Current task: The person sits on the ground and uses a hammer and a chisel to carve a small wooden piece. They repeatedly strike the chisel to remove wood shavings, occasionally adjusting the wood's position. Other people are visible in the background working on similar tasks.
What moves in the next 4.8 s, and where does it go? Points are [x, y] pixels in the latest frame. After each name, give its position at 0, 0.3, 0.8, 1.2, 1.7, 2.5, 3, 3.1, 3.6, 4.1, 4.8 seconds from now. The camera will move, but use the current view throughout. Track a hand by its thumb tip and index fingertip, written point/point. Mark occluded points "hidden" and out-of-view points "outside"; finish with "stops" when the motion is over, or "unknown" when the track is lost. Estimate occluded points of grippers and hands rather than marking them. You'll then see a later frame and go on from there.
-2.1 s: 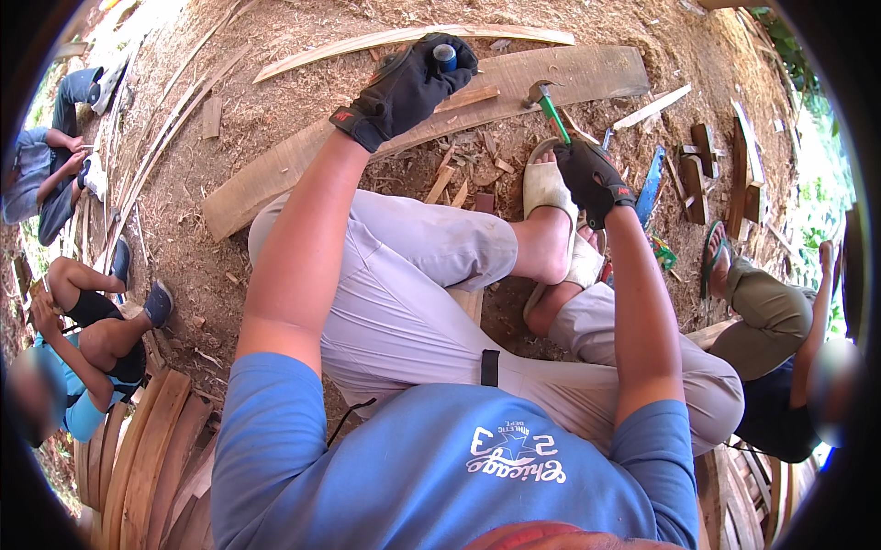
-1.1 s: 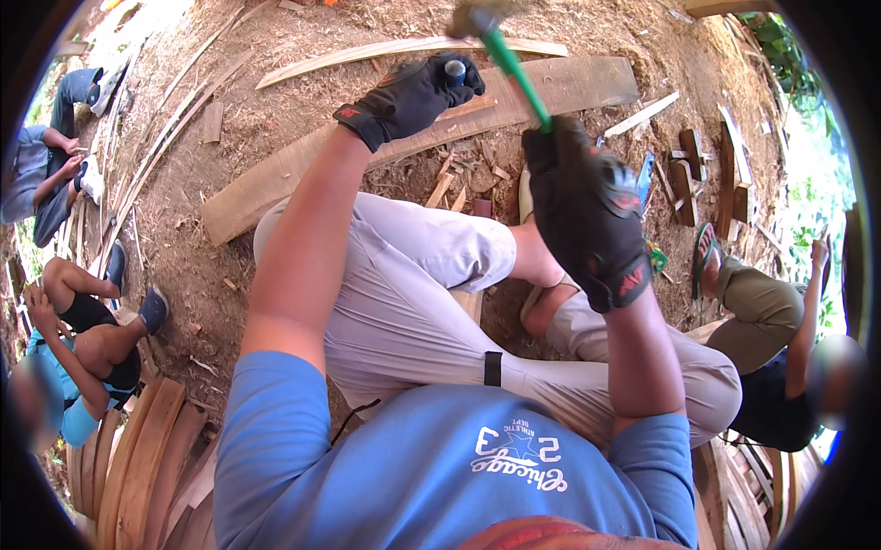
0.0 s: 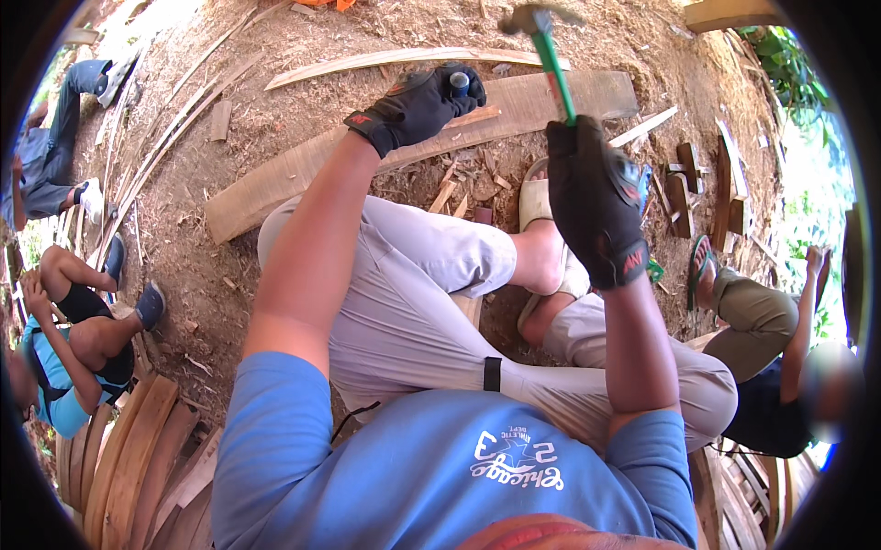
green-handled claw hammer: [556, 77] [513, 128] [510, 139] [511, 139] [510, 139] [511, 138] [530, 92] [560, 68] [562, 76] [520, 128] [515, 145]
blue-handled chisel: [458, 84] [462, 82] [425, 70] [452, 62] [461, 73] [466, 74] [476, 74] [476, 76] [478, 77] [471, 73] [448, 63]
left hand: [469, 98]/[473, 95] [472, 101]/[474, 96] [436, 61]/[434, 53] [471, 66]/[468, 62] [478, 77]/[476, 75] [482, 86]/[479, 77] [487, 88]/[486, 83] [486, 90]/[486, 84] [489, 88]/[487, 85] [483, 88]/[483, 79] [463, 61]/[459, 56]
right hand: [552, 137]/[562, 139] [522, 164]/[525, 169] [519, 176]/[524, 175] [520, 174]/[524, 176] [518, 174]/[526, 175] [519, 167]/[527, 173] [553, 138]/[565, 143] [568, 132]/[580, 136] [544, 147]/[559, 140] [526, 171]/[531, 171] [522, 188]/[528, 179]

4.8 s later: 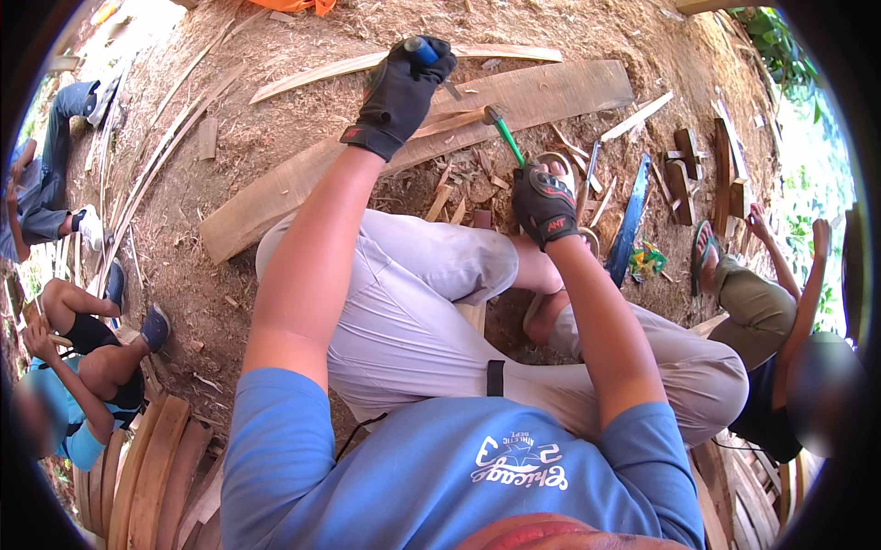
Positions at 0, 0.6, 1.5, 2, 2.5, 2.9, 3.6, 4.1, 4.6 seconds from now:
green-handled claw hammer: [509, 143] [507, 143] [560, 104] [558, 102] [554, 101] [548, 93] [567, 87] [533, 137] [512, 138]
blue-handled chisel: [434, 66] [469, 74] [474, 74] [473, 74] [476, 75] [480, 77] [484, 78] [478, 75] [474, 68]
left hand: [449, 63]/[445, 57] [490, 80]/[487, 78] [496, 88]/[488, 77] [492, 89]/[485, 77] [496, 88]/[492, 75] [503, 93]/[490, 80] [505, 91]/[498, 83] [498, 91]/[492, 79] [487, 71]/[482, 65]
right hand: [519, 186]/[524, 177] [518, 183]/[521, 179] [573, 169]/[582, 145] [571, 165]/[577, 146] [568, 166]/[575, 148] [567, 173]/[573, 145] [564, 159]/[579, 154] [538, 169]/[543, 176] [515, 175]/[516, 175]

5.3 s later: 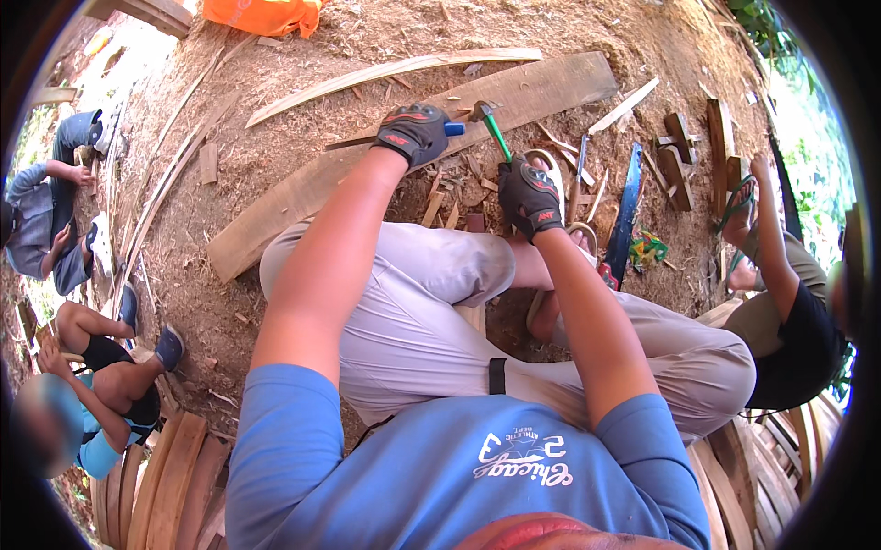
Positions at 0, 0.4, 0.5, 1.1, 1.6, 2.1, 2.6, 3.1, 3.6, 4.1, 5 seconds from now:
green-handled claw hammer: [498, 139] [501, 137] [502, 138] [520, 116] [483, 135] [545, 127] [554, 118] [554, 118] [554, 118] [554, 118] [550, 152]
blue-handled chisel: [410, 135] [409, 121] [412, 132] [393, 128] [361, 156] [371, 152] [427, 155] [442, 162] [434, 144] [329, 127] [374, 83]
small thin wooden strip: [457, 120] [451, 124] [467, 121] [443, 129] [422, 143] [435, 136] [500, 125] [506, 143] [472, 135] [386, 146] [412, 132]
left hand: [442, 130]/[437, 126] [444, 117]/[443, 97] [447, 129]/[444, 116] [425, 142]/[414, 119] [403, 162]/[377, 139] [404, 159]/[393, 144] [460, 160]/[448, 149] [475, 171]/[471, 158] [459, 163]/[446, 146] [364, 107]/[343, 97] [383, 60]/[380, 53]
right hand: [511, 173]/[511, 177] [511, 173]/[512, 177] [510, 172]/[512, 175] [522, 144]/[530, 154] [503, 161]/[510, 168] [547, 148]/[556, 160] [508, 125]/[512, 122] [533, 111]/[517, 120] [531, 107]/[516, 118] [463, 123]/[452, 128] [541, 200]/[561, 198]

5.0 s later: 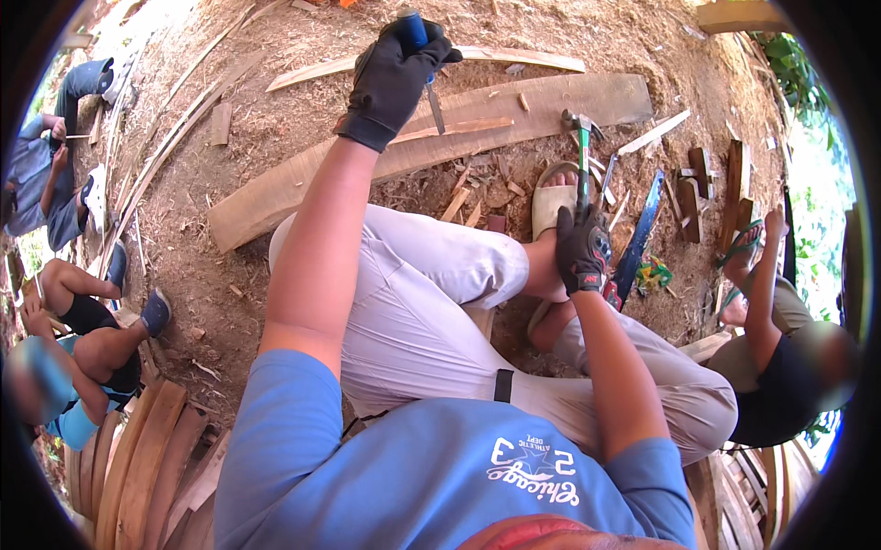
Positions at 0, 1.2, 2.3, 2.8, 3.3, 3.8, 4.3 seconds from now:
blue-handled chisel: [424, 66] [466, 80] [454, 62] [454, 72] [478, 82] [488, 81] [486, 81]
left hand: [440, 44]/[435, 36] [475, 52]/[476, 38] [474, 42]/[456, 42] [470, 77]/[460, 58] [500, 94]/[481, 64] [514, 101]/[489, 77] [513, 102]/[488, 75]

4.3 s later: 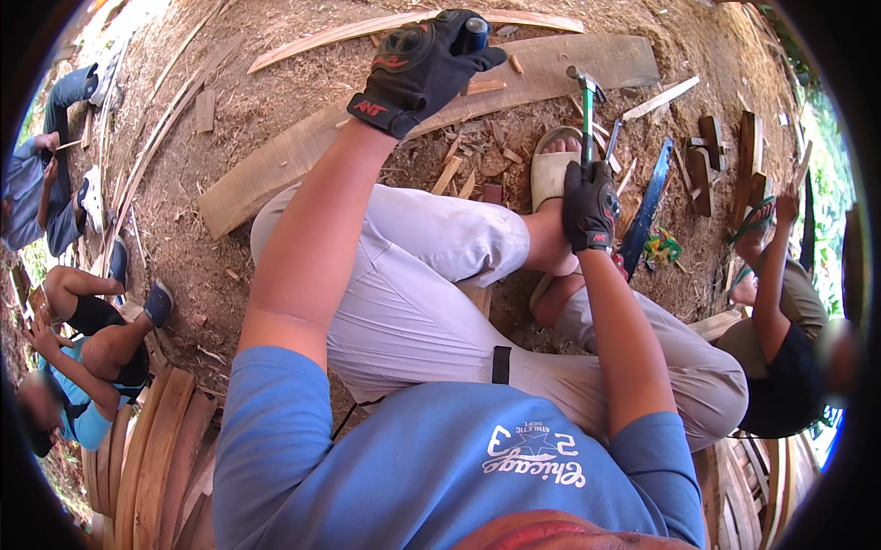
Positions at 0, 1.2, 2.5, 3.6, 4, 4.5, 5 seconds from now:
green-handled claw hammer: [588, 126] [588, 128] [579, 129] [588, 106] [596, 136] stops
blue-handled chisel: [472, 41] [456, 33] [391, 58] [405, 55] [410, 53] stops
small thin wooden strip: [476, 88] [476, 88] [476, 88] [445, 62] [444, 75] [419, 38] [464, 20]
thin-bladed carving knife: [610, 144] [610, 144] [610, 144] [512, 70] [462, 43] [478, 50] [495, 59]
left hand: [503, 62]/[474, 35] [491, 45]/[464, 22] [400, 100]/[393, 73] [403, 86]/[391, 65] [400, 82]/[420, 60] [395, 24]/[400, 16] [424, 2]/[413, 8]
right hand: [576, 165]/[585, 175] [577, 165]/[584, 175] [596, 166]/[602, 174] [576, 128]/[579, 120] [467, 93]/[482, 72] [457, 72]/[469, 65] [491, 86]/[497, 85]

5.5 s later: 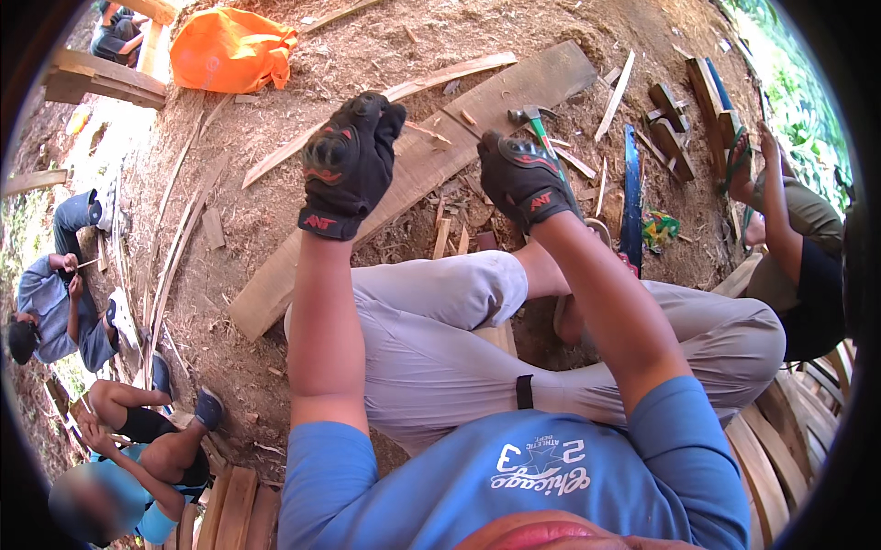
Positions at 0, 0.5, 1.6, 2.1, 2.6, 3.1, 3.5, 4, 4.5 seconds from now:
small thin wooden strip: [416, 128] [387, 125] [392, 142] [417, 141] [422, 146] [420, 138] [416, 138] [418, 139] [409, 137]
thin-bladed carving knife: [464, 126] [407, 127] [420, 138] [445, 146] [455, 117] [444, 141] [448, 140] [453, 139] [441, 143]
left hand: [391, 111]/[389, 114] [356, 111]/[349, 112] [367, 134]/[353, 132] [389, 132]/[374, 135] [389, 132]/[372, 135] [384, 126]/[368, 131] [386, 126]/[367, 134] [379, 124]/[364, 129] [362, 123]/[354, 119]
right hand: [488, 155]/[488, 156] [446, 157]/[445, 151] [449, 162]/[449, 161] [455, 171]/[453, 164] [481, 160]/[478, 156] [467, 164]/[466, 159] [466, 151]/[463, 147] [472, 177]/[474, 173] [460, 173]/[460, 172]

